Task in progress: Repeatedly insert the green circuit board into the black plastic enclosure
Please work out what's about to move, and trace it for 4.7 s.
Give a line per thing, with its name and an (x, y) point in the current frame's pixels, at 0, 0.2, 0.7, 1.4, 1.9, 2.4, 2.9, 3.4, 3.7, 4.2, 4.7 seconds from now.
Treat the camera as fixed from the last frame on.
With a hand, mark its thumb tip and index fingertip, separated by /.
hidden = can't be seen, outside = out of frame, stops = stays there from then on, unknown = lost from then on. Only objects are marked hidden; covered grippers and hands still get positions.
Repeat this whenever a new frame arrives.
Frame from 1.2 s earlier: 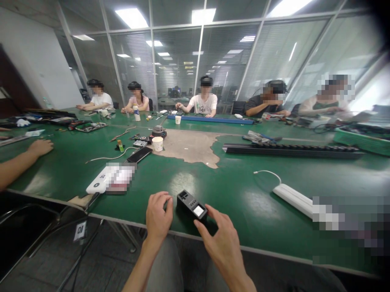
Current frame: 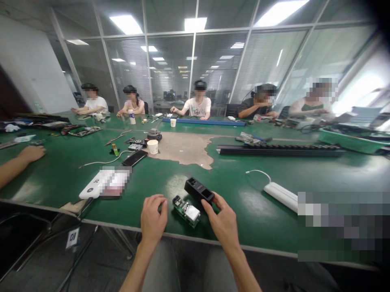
black plastic enclosure: (199, 191) (202, 196) (200, 198) (209, 195) (194, 202) (190, 203) (191, 214) (189, 212) (188, 203) (201, 194) (199, 196)
right hand: (206, 200)/(210, 192) (206, 201)/(210, 194) (205, 205)/(211, 194) (219, 206)/(221, 197) (204, 212)/(207, 202) (198, 217)/(202, 202) (195, 225)/(201, 205) (194, 220)/(199, 208) (196, 214)/(202, 202) (206, 201)/(211, 193) (204, 205)/(214, 192)

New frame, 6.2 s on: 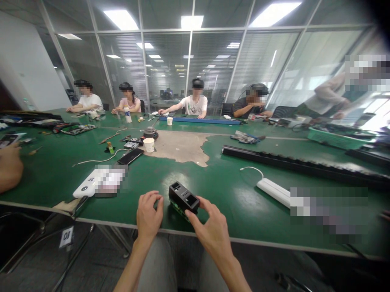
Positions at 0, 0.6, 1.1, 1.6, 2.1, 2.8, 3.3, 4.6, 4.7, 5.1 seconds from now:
black plastic enclosure: (184, 199) (185, 209) (186, 207) (192, 186) (192, 193) (194, 194) (187, 199) (187, 209) (187, 209) (188, 190)
right hand: (191, 210)/(196, 198) (189, 219)/(194, 204) (189, 217)/(194, 204) (199, 197)/(203, 188) (198, 200)/(201, 191) (200, 202)/(203, 191) (196, 207)/(200, 195) (191, 217)/(195, 206) (191, 218)/(195, 207) (197, 201)/(201, 190)

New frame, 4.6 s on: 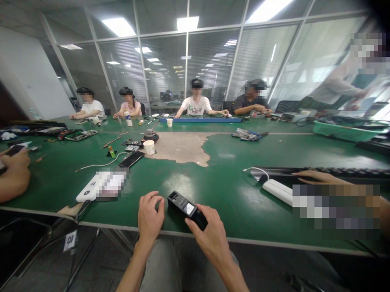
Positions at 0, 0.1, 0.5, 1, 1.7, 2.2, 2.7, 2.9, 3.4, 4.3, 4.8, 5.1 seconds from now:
black plastic enclosure: (186, 210) (186, 210) (187, 190) (193, 190) (192, 192) (186, 197) (181, 203) (182, 205) (185, 209) (191, 183) (190, 191) (191, 191)
right hand: (191, 218)/(195, 207) (191, 219)/(194, 207) (196, 201)/(200, 190) (199, 197)/(202, 188) (198, 199)/(200, 189) (195, 205)/(199, 194) (191, 213)/(194, 198) (191, 217)/(193, 202) (191, 222)/(197, 201) (199, 193)/(202, 181) (198, 197)/(200, 185) (198, 197)/(200, 186)

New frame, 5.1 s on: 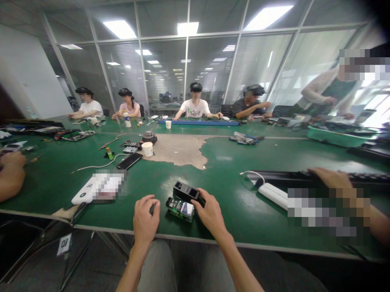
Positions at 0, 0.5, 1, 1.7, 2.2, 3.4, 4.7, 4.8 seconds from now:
black plastic enclosure: (188, 194) (184, 197) (180, 202) (184, 211) (179, 204) (189, 195) (181, 214) (181, 213)
left hand: (158, 202)/(160, 203) (159, 202)/(161, 202) (160, 202)/(161, 201) (160, 202)/(162, 201) (159, 202)/(161, 202) (159, 197)/(160, 199) (156, 196)/(156, 199) (154, 195)/(156, 198)
right hand: (195, 200)/(197, 189) (195, 204)/(196, 192) (191, 210)/(192, 196) (189, 219)/(191, 206) (186, 214)/(190, 204) (195, 204)/(200, 189) (186, 223)/(190, 208) (185, 224)/(191, 206)

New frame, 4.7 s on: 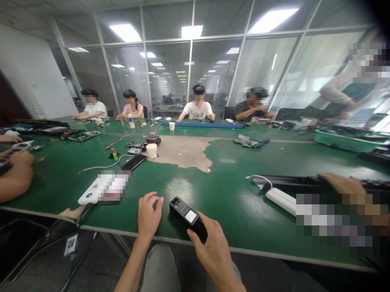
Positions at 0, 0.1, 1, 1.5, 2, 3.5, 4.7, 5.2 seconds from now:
black plastic enclosure: (188, 218) (188, 217) (187, 206) (194, 187) (194, 196) (187, 199) (185, 210) (184, 210)
right hand: (193, 228)/(197, 212) (192, 228)/(199, 210) (191, 212)/(195, 201) (201, 196)/(205, 187) (199, 202)/(201, 194) (193, 211)/(198, 202) (188, 219)/(193, 205) (188, 217)/(192, 204)

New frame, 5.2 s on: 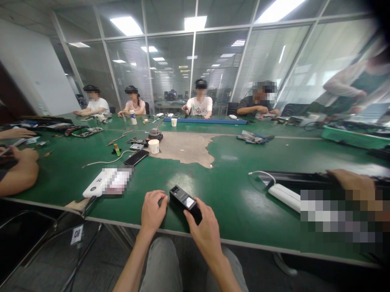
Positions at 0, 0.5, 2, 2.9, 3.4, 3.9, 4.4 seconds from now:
black plastic enclosure: (185, 204) (185, 191) (200, 190) (184, 196) (186, 203) (186, 203) (192, 186)
right hand: (189, 210)/(194, 198) (193, 201)/(197, 190) (205, 199)/(210, 191) (192, 206)/(194, 193) (189, 211)/(195, 196) (189, 211)/(193, 199) (198, 194)/(203, 184)

